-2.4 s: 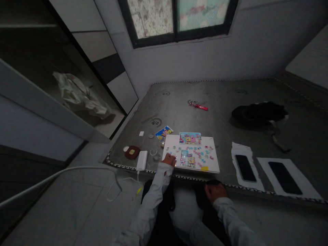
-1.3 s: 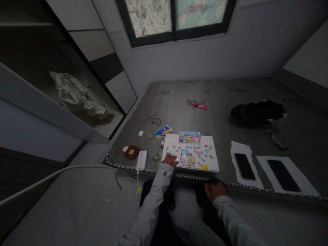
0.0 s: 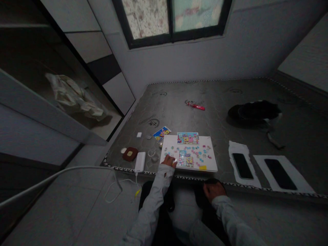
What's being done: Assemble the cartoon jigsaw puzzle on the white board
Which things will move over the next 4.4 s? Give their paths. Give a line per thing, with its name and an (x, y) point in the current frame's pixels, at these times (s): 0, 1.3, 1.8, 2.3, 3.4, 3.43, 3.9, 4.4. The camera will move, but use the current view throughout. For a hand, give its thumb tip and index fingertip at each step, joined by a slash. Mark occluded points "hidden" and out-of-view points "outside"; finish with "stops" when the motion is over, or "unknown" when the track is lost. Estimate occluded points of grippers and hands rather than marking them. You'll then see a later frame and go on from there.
left hand: (175, 163)/(175, 160) (176, 163)/(175, 160) (172, 159)/(172, 157) (171, 157)/(170, 154) stops

